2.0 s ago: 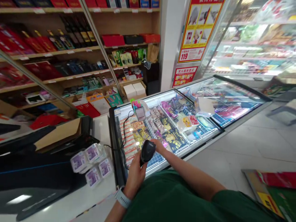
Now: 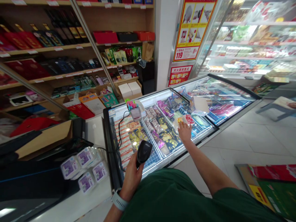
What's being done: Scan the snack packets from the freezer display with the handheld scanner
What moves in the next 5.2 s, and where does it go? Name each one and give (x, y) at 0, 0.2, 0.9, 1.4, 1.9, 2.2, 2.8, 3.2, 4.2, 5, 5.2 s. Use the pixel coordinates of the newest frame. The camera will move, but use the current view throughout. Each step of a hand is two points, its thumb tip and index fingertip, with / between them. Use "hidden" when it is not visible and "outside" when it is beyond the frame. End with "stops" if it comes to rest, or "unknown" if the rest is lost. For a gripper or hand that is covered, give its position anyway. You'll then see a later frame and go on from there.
yellow-label snack packet: (180, 121) (178, 123) (167, 127) (164, 127) (161, 128) (160, 129) (160, 132) (158, 133) (153, 134) (150, 134) (149, 135)
left hand: (144, 160)/(142, 151) (143, 161)/(141, 151) (143, 163)/(141, 152) (142, 164)/(140, 153) (142, 163)/(140, 153) (142, 163)/(140, 152) (142, 163)/(140, 153) (141, 163)/(139, 152) (137, 165)/(138, 151) stops
right hand: (180, 128)/(179, 123) (178, 129)/(178, 123) (172, 129)/(170, 124) (169, 128)/(169, 124) (167, 129)/(167, 125) (167, 129)/(166, 127) (163, 129)/(165, 127) (161, 134)/(162, 129) (159, 135)/(158, 130) (158, 134)/(156, 129) (157, 134)/(155, 129)

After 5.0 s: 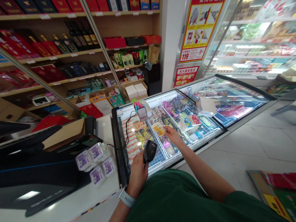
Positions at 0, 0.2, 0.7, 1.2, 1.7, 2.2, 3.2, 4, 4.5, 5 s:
black handheld barcode scanner: (150, 152) (150, 151) (149, 151) (147, 151) (147, 150) (147, 150) (136, 161) (118, 178) (122, 174) (135, 159)
yellow-label snack packet: (158, 129) (158, 130) (157, 129) (155, 130) (155, 130) (155, 130) (129, 153) (96, 177) stops
left hand: (146, 162)/(147, 150) (146, 161)/(147, 150) (145, 162)/(146, 150) (144, 163)/(145, 151) (145, 161)/(146, 151) (145, 161)/(145, 151) (136, 173)/(134, 160) (119, 192)/(116, 179) (122, 188)/(120, 176) (134, 170)/(131, 159)
right hand: (164, 133)/(162, 128) (163, 133)/(162, 128) (161, 133)/(160, 128) (159, 133)/(159, 129) (159, 133)/(159, 128) (159, 133)/(159, 128) (131, 154)/(133, 151) (95, 181)/(97, 179) (103, 174)/(101, 176) (140, 150)/(139, 151)

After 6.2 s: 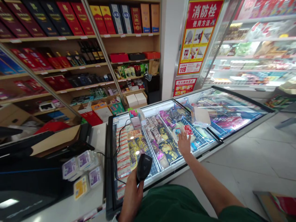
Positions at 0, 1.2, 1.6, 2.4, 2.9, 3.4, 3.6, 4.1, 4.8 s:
blue-label snack packet: (178, 131) (173, 134) (165, 135) (161, 138) (159, 139) (156, 142) (156, 142) (157, 142) (156, 146)
right hand: (179, 141)/(179, 134) (177, 139)/(176, 135) (170, 138)/(169, 135) (166, 143)/(162, 139) (165, 142)/(162, 139) (160, 145)/(159, 137) (160, 145)/(159, 139) (161, 145)/(162, 142) (158, 145)/(159, 140)

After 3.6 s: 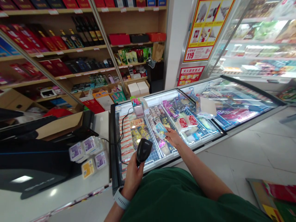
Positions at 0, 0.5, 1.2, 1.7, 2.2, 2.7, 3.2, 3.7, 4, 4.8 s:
blue-label snack packet: (160, 130) (161, 131) (160, 135) (162, 132) (155, 123) (153, 125) stops
right hand: (164, 134)/(163, 128) (165, 133)/(166, 131) (162, 133)/(163, 128) (163, 128)/(161, 123) (154, 119)/(154, 117) (151, 119)/(152, 118) stops

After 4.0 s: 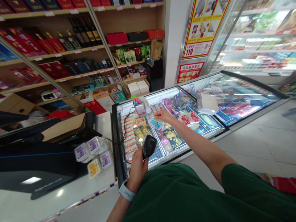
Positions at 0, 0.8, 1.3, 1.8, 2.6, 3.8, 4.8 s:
black handheld barcode scanner: (149, 147) (149, 148) (148, 148) (147, 149) (126, 161) (119, 165) (141, 152)
blue-label snack packet: (156, 124) (156, 124) (156, 124) (154, 126) (119, 152) (103, 160) (103, 160)
left hand: (147, 156)/(146, 146) (146, 157)/(147, 147) (146, 158)/(147, 148) (145, 158)/(145, 148) (126, 169)/(124, 160) (120, 173)/(117, 164) (141, 160)/(138, 152)
right hand: (154, 119)/(154, 117) (154, 119)/(154, 117) (154, 120)/(154, 118) (152, 121)/(152, 119) (118, 145)/(120, 145) (121, 148)/(120, 149) (193, 114)/(200, 114)

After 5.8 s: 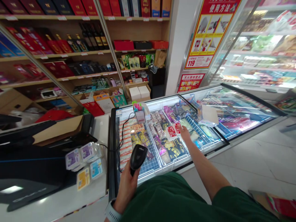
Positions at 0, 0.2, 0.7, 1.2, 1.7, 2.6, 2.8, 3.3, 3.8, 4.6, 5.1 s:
red-label snack packet: (182, 128) (179, 128) (178, 129) (174, 130) (166, 135) (158, 135) (160, 139) (160, 139) (159, 137) (158, 133) (157, 133)
red-label snack packet: (175, 132) (172, 132) (168, 134) stops
left hand: (140, 166)/(137, 158) (139, 166)/(136, 157) (137, 166)/(135, 156) (135, 169)/(134, 159) stops

